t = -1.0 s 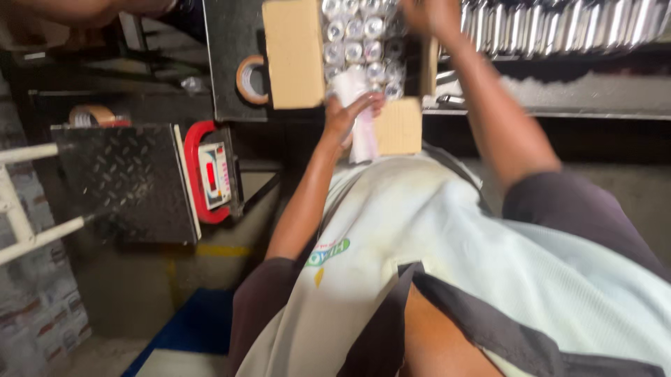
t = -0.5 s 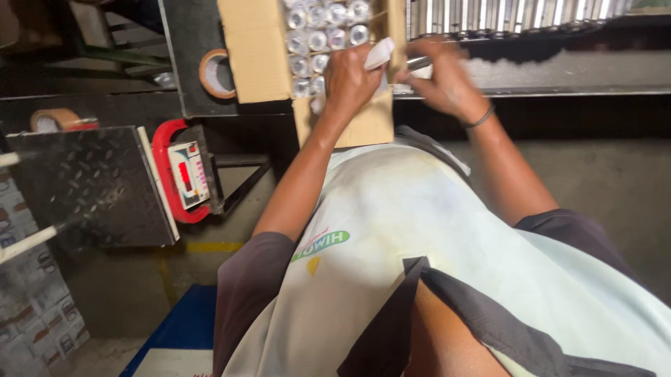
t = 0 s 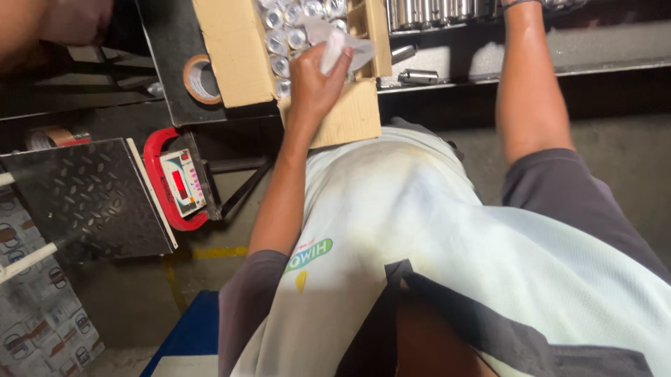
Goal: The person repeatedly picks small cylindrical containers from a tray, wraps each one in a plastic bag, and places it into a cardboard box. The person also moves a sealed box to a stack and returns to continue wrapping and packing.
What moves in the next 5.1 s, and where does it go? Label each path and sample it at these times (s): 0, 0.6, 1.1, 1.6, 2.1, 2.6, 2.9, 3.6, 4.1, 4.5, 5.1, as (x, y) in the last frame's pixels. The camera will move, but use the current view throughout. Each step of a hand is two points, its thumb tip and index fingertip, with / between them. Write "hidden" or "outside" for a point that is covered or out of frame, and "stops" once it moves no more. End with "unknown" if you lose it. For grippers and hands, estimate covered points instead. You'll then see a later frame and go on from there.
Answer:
bundle of folded plastic bags: (329, 57) (329, 74) (331, 113) (348, 68) (338, 62) (321, 98) (327, 116) (317, 128) (347, 102) (349, 69) (338, 94)
shiny steel cylindrical container: hidden (368, 79) (369, 57) hidden hidden hidden hidden hidden hidden hidden hidden
shiny steel cylindrical container: hidden hidden hidden hidden hidden (367, 83) (365, 45) (362, 45) hidden hidden hidden
clear plastic bag: (347, 47) (361, 74) (368, 55) hidden hidden hidden hidden hidden hidden hidden hidden
clear plastic bag: hidden hidden hidden (372, 80) (365, 53) (360, 78) (359, 47) (361, 45) hidden hidden hidden
clear plastic bag: hidden hidden hidden hidden hidden hidden hidden hidden (356, 79) (373, 75) (363, 83)
left hand: (349, 53)/(345, 57) (344, 47)/(348, 46) (336, 91)/(339, 85) (376, 65)/(374, 66) (352, 56)/(347, 53) (325, 61)/(331, 71) (334, 89)/(336, 89) (320, 102)/(322, 101) (333, 73)/(340, 60) (365, 70)/(360, 69) (335, 67)/(342, 60)
right hand: outside (378, 68)/(372, 55) (373, 62)/(369, 39) (383, 80)/(392, 52) outside (373, 79)/(366, 62) (380, 59)/(372, 31) (364, 67)/(359, 36) (359, 68)/(365, 63) (379, 89)/(381, 61) (367, 82)/(372, 73)

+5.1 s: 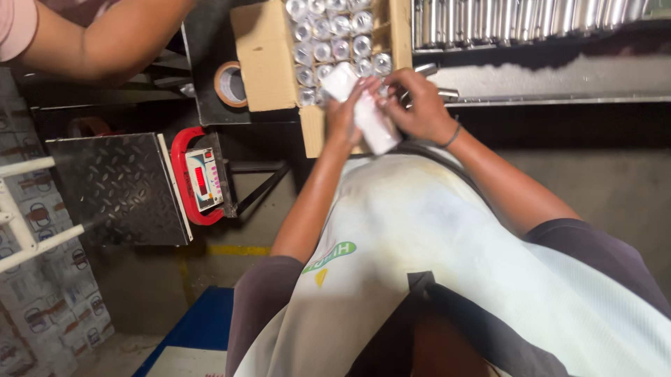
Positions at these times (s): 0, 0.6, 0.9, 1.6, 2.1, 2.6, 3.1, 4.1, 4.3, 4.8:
bundle of folded plastic bags: (361, 108) (366, 84) (377, 74) (343, 126) (341, 116) (389, 78) (342, 76) (343, 124) (347, 117) (365, 104)
shiny steel cylindrical container: hidden hidden (574, 22) (399, 52) (377, 61) hidden hidden hidden hidden hidden
clear plastic bag: (386, 98) (410, 76) (413, 65) (393, 49) (377, 61) hidden hidden hidden hidden hidden
clear plastic bag: hidden hidden hidden hidden hidden (408, 91) (372, 58) (387, 8) hidden hidden
left hand: (360, 81)/(367, 75) (395, 75)/(384, 70) (396, 69)/(390, 67) (342, 88)/(350, 94) (347, 90)/(350, 81) (403, 79)/(393, 77) (359, 66)/(355, 68) (346, 96)/(352, 91) (349, 97)/(361, 83) (362, 71)/(372, 63)
right hand: (390, 98)/(396, 89) (460, 72)/(490, 31) (560, 25)/(568, 36) (392, 63)/(396, 50) (369, 53)/(373, 39) (422, 100)/(423, 72) (453, 17)/outside (382, 6)/outside outside (387, 70)/(395, 71)

